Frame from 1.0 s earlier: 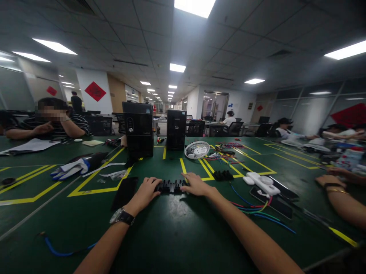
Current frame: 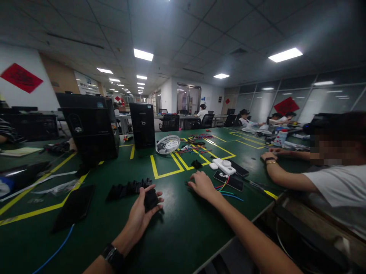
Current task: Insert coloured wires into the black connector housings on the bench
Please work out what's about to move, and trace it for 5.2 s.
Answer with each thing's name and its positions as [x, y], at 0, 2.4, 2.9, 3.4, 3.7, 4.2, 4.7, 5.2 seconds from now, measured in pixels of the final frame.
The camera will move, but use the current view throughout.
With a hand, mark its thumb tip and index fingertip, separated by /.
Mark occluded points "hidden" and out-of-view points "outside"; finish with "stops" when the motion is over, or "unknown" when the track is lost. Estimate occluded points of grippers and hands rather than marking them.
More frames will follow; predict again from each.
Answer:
black connector housing: [151, 199] [139, 198] [136, 195] [133, 192] [131, 190] [159, 181] [150, 184] [150, 184]
black connector housing: [196, 164] [196, 164] [196, 164] [196, 164] [196, 164] [196, 164] [192, 161] [152, 199]
red wire: [224, 185] [184, 192] [169, 179] [137, 214] [69, 245] stops
left hand: [146, 190]/[153, 186] [134, 189]/[144, 187] unknown
right hand: [188, 183]/[190, 180] [152, 197]/[149, 192] [136, 190]/[131, 183] [77, 218]/[77, 208] [142, 194]/[144, 165] [158, 190]/[154, 171] [181, 161]/[181, 157] [151, 207]/[151, 183]

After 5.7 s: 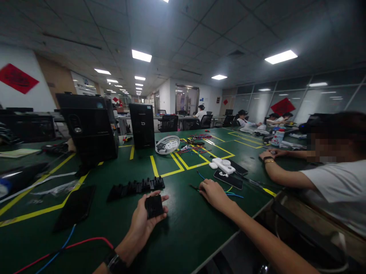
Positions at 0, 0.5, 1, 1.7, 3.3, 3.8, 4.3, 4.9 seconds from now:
black connector housing: [154, 205] [153, 201] [147, 198] [149, 197] [129, 187] [39, 218] outside [149, 201]
green and yellow wire: [224, 191] [218, 184] [190, 204] [192, 205] [187, 192] [145, 173] [103, 154] [14, 257]
left hand: [151, 194]/[159, 191] [145, 192]/[153, 189] [135, 192]/[144, 188] [138, 191]/[143, 188] [107, 183]/[120, 182] outside/[13, 195] outside [137, 188]/[141, 186]
right hand: [202, 191]/[201, 189] [193, 176]/[193, 177] [161, 198]/[159, 201] [161, 201]/[159, 204] [143, 196]/[144, 207] [69, 209]/[72, 219] [61, 164]/[61, 171] [147, 214]/[139, 191]

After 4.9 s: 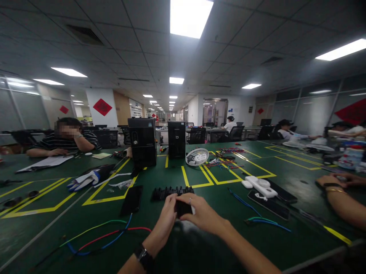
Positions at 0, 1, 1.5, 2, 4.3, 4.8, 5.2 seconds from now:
black connector housing: [156, 195] [185, 185] [197, 181] [187, 205] [181, 193] stops
black connector housing: [162, 194] [180, 188] [203, 181] [200, 181] stops
black connector housing: [169, 192] [186, 188] [210, 180] stops
black connector housing: [176, 191] [192, 188] [216, 179] stops
black connector housing: [183, 190] [197, 185] [222, 178] stops
black connector housing: [183, 208] [200, 184] [228, 180] stops
green and yellow wire: [263, 220] [263, 220] [263, 220] [250, 217] hidden hidden hidden
left hand: [175, 194]/[177, 193] [184, 189]/[182, 183] [199, 184]/[197, 179] [190, 209]/[188, 197] [183, 196]/[180, 188] stops
right hand: [183, 220]/[178, 197] [199, 187]/[196, 180] [240, 185]/[236, 182] [245, 205]/[243, 206] unknown

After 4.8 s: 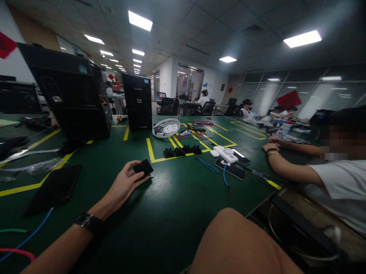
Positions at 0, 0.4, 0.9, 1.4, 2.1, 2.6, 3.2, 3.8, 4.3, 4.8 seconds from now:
black connector housing: [144, 168] [142, 168] [137, 164] [139, 167] [139, 169] [131, 169] [132, 171] [94, 172] [130, 177] [135, 162]
green and yellow wire: hidden hidden [146, 169] [146, 166] [146, 170] [140, 175] [137, 170] [141, 175] outside outside
left hand: [145, 172]/[143, 162] [146, 172]/[141, 162] [143, 169]/[136, 160] [141, 168]/[137, 161] [142, 166]/[140, 162] [137, 165]/[135, 162] [121, 158]/[132, 160] [83, 163]/[99, 162] [127, 166]/[132, 165] [125, 164]/[123, 157]

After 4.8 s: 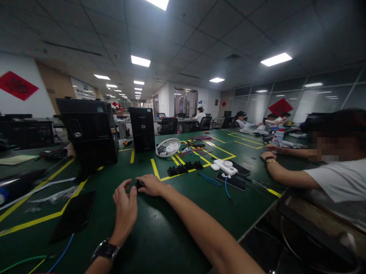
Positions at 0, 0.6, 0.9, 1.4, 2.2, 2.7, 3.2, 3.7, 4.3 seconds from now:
black connector housing: [172, 171] [162, 182] [152, 195] [167, 209] [154, 192] [156, 196] [152, 197] [153, 198] [148, 198]
blue wire: [226, 188] [226, 188] [226, 188] [226, 188] [226, 183] [195, 188] [159, 193] [160, 195] [157, 202]
left hand: [133, 187]/[130, 181] [138, 187]/[140, 182] [148, 189]/[153, 188] [145, 188]/[148, 186] [150, 190]/[152, 183] [147, 192]/[150, 188] [142, 192]/[143, 187] [145, 192]/[146, 188] [151, 191]/[147, 187]
right hand: [136, 192]/[134, 179] [159, 187]/[161, 176] [150, 196]/[145, 194] [170, 220]/[165, 202] [233, 195]/[221, 196] [199, 193]/[191, 191] [158, 193]/[152, 192] [159, 195]/[152, 193] [155, 204]/[147, 199]

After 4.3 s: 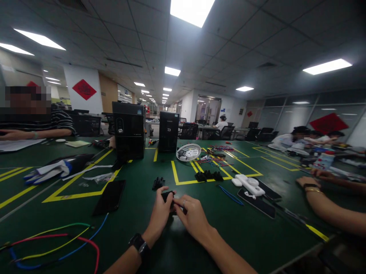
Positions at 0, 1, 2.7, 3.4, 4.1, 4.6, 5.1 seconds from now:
black connector housing: [168, 199] [166, 195] [167, 200] [169, 183] stops
black connector housing: [200, 177] [200, 177] [200, 177] [200, 177] [190, 181] [170, 202] [172, 196]
blue wire: [179, 205] [177, 210] [59, 223] stops
blue wire: [231, 195] [231, 195] [231, 195] [231, 195] [231, 195] [225, 187] [218, 180]
left hand: [174, 192]/[169, 188] [171, 194]/[169, 185] [166, 190]/[170, 187] [158, 193]/[160, 183] unknown
right hand: [177, 207]/[170, 200] [175, 211]/[165, 208] [155, 205]/[156, 183] [170, 187]/[168, 174] [188, 184]/[187, 177] [212, 186]/[210, 183] [216, 179]/[215, 181]

